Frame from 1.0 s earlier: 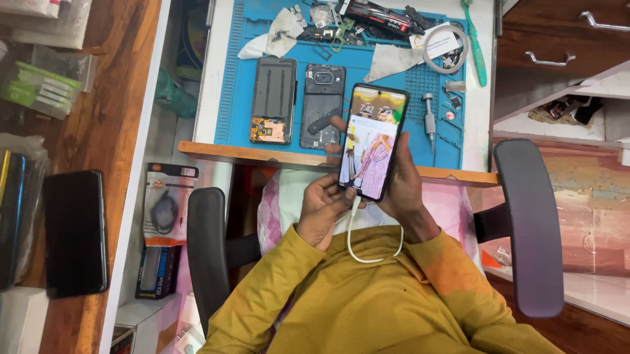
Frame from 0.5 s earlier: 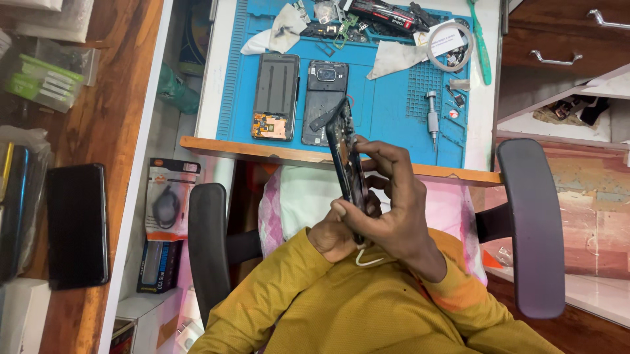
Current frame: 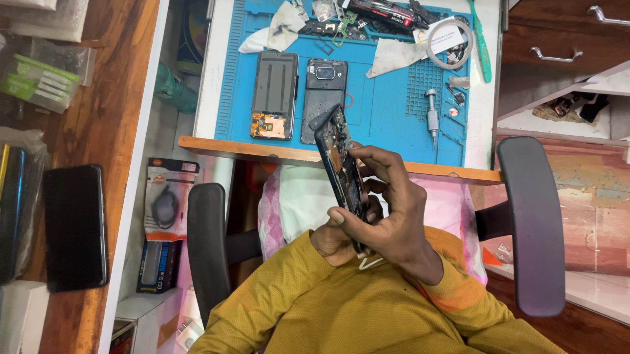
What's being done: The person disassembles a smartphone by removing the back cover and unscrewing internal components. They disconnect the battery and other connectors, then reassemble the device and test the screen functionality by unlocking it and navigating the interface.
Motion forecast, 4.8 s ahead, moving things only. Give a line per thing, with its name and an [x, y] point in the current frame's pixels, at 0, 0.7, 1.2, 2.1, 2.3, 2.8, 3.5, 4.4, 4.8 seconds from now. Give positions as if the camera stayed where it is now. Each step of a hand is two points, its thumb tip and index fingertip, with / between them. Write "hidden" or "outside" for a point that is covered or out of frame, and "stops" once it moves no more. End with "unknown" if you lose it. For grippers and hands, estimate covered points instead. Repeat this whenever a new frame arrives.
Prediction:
black smartphone with lit screen: [341, 175] [369, 145] [358, 135] [374, 134] [376, 136] [383, 141] [380, 140] [378, 137] [376, 136]
white charging cable: [364, 265] [374, 258] [369, 258] [357, 254] [356, 255] [355, 257] [354, 254] [356, 257] [358, 257]
left hand: [361, 221]/[371, 203] [367, 202]/[355, 198] [364, 198]/[356, 184] [355, 191]/[350, 184] [357, 192]/[353, 186] [358, 193]/[355, 188] [356, 191]/[353, 185] [360, 190]/[359, 182] [360, 187]/[359, 176]
right hand: [331, 208]/[360, 149] [409, 148]/[336, 139] [394, 174]/[351, 122] [384, 184]/[363, 117] [376, 173]/[361, 123] [399, 158]/[359, 131] [414, 170]/[359, 133] [430, 130]/[357, 124] [423, 124]/[358, 118]

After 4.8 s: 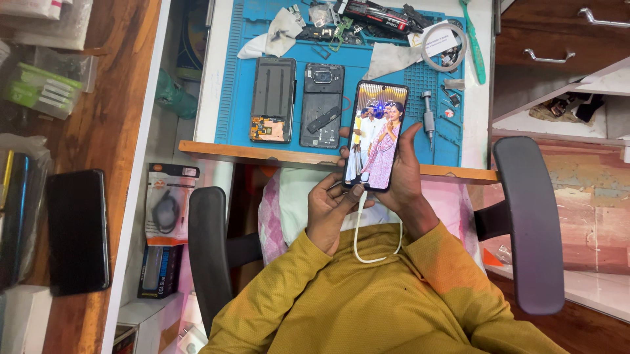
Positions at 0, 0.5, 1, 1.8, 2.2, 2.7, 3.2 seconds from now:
black smartphone with lit screen: [375, 136] [374, 136] [376, 135] [414, 119] [586, 68] [472, 83] [413, 79]
white charging cable: [358, 257] [358, 257] [360, 256] [375, 251] [351, 234] [285, 256] [258, 180]
left hand: [360, 187]/[358, 176] [360, 185]/[356, 184] [363, 185]/[360, 183] [388, 187]/[389, 185] [287, 184]/[295, 162] [310, 186]/[301, 170] [354, 131]/[350, 101]
right hand: [422, 123]/[357, 118] [422, 124]/[352, 122] [423, 123]/[359, 116] [475, 110]/[401, 94] outside/[592, 42] [543, 69]/[467, 47] [423, 76]/[415, 68]

